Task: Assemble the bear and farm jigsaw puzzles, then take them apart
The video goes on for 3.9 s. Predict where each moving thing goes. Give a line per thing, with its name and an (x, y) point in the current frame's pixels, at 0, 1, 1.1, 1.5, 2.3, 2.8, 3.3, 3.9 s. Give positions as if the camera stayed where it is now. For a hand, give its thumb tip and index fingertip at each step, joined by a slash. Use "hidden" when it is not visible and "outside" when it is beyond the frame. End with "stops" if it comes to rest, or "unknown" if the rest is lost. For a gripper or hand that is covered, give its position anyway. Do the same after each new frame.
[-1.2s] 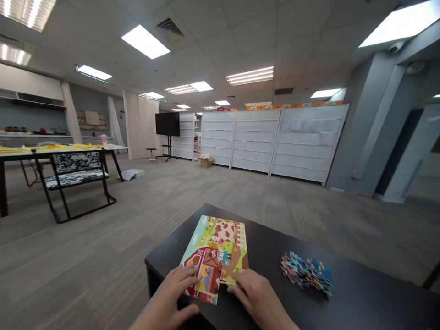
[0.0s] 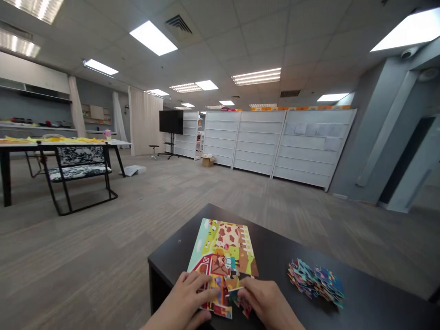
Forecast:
farm jigsaw puzzle: (223, 259) (221, 261) (221, 261) (222, 260) (225, 256) (228, 255) (229, 251) (221, 251)
left hand: (210, 317)/(222, 293) (213, 317)/(219, 300) (213, 318)/(219, 300) (210, 306)/(214, 302) (235, 323)/(246, 323) (221, 298)/(229, 275) (229, 277)/(235, 257) (201, 306)/(202, 279)
right hand: (239, 288)/(244, 302) (248, 271)/(241, 273) (243, 279)/(235, 273) (250, 319)/(231, 280) (263, 310)/(252, 290) (262, 310)/(253, 295) (257, 311)/(244, 293) (211, 270)/(206, 246)

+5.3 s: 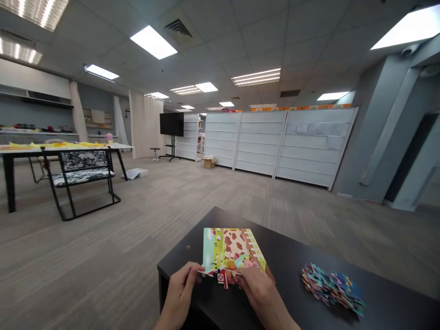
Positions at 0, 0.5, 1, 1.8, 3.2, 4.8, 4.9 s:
farm jigsaw puzzle: (232, 255) (230, 258) (231, 255) (228, 256) (233, 250) (236, 259) (239, 262)
bunch of red and light blue puzzle pieces: hidden hidden hidden (214, 285) (219, 282) (191, 264) (190, 263)
left hand: (196, 268)/(203, 272) (208, 283)/(212, 281) (225, 304)/(224, 284) (212, 297)/(219, 279) (219, 298)/(220, 284) (190, 266)/(195, 263) (195, 269)/(196, 263)

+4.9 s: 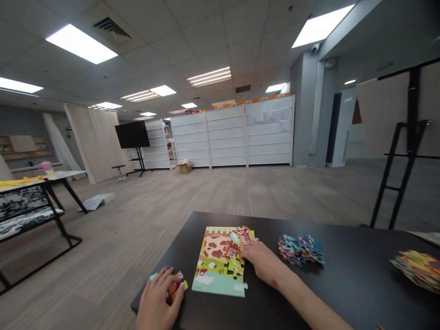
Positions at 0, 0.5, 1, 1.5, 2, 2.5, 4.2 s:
farm jigsaw puzzle: (223, 259) (224, 261) (229, 272) stops
bunch of red and light blue puzzle pieces: (170, 284) (164, 277) (168, 278) stops
left hand: (179, 287)/(179, 279) (192, 291)/(195, 278) (210, 310)/(218, 298) (211, 322)/(226, 313) (206, 302)/(209, 291) (195, 291)/(199, 275) (214, 323)/(221, 278)
right hand: (254, 261)/(241, 262) (226, 307)/(222, 299) (240, 282)/(232, 284) (230, 305)/(224, 307) (227, 302)/(231, 303) (232, 290)/(235, 295) (246, 305)/(229, 287)

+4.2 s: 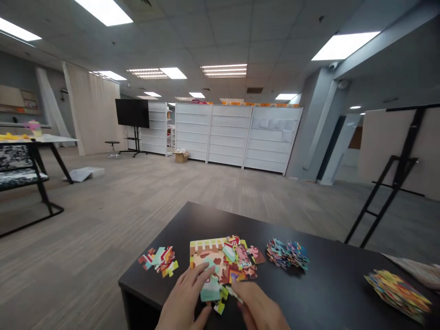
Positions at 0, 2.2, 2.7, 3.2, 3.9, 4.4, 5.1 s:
farm jigsaw puzzle: (220, 265) (220, 263) (220, 265) (220, 266) (219, 264) (221, 262) (230, 266)
right hand: (236, 296)/(222, 278) (243, 249)/(235, 234) (250, 254)/(241, 245) (237, 256)/(233, 241) (222, 290)/(219, 257) (222, 289)/(222, 256) (248, 253)/(242, 245)

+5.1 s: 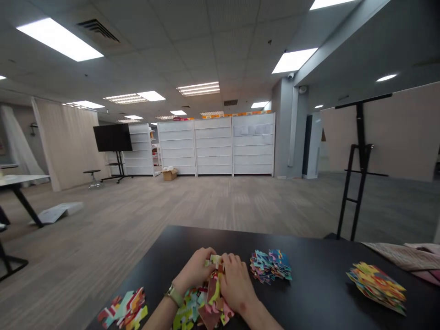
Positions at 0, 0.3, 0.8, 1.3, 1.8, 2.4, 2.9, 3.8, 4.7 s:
farm jigsaw puzzle: (208, 295) (206, 298) (198, 306) (192, 301) (197, 293) (200, 292) (198, 293) (199, 296) (203, 292)
left hand: (212, 267)/(216, 260) (207, 254)/(210, 248) (203, 264)/(208, 254) outside/(183, 276) (178, 298)/(184, 270) (177, 282)/(183, 258) (177, 262)/(182, 253) (181, 315)/(188, 286) (193, 301)/(201, 275)
right hand: (227, 274)/(221, 266) (232, 267)/(225, 260) (207, 292)/(206, 255) outside/(188, 292) (196, 312)/(194, 280) (196, 311)/(195, 280) (197, 309)/(195, 280) (209, 285)/(204, 276) (212, 282)/(205, 272)

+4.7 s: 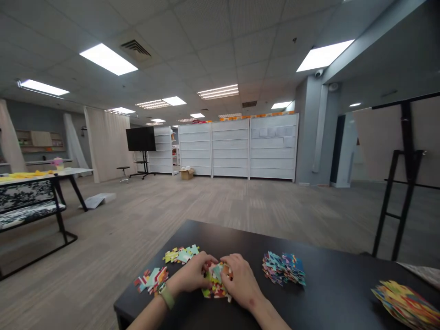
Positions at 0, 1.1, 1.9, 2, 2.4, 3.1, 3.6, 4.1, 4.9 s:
left hand: (209, 286)/(216, 266) (218, 286)/(223, 268) (199, 269)/(202, 252) (204, 273)/(206, 257) (188, 258)/(190, 247) (185, 242)/(188, 239) (210, 292)/(212, 257) (215, 299)/(219, 262) (193, 253)/(192, 241)

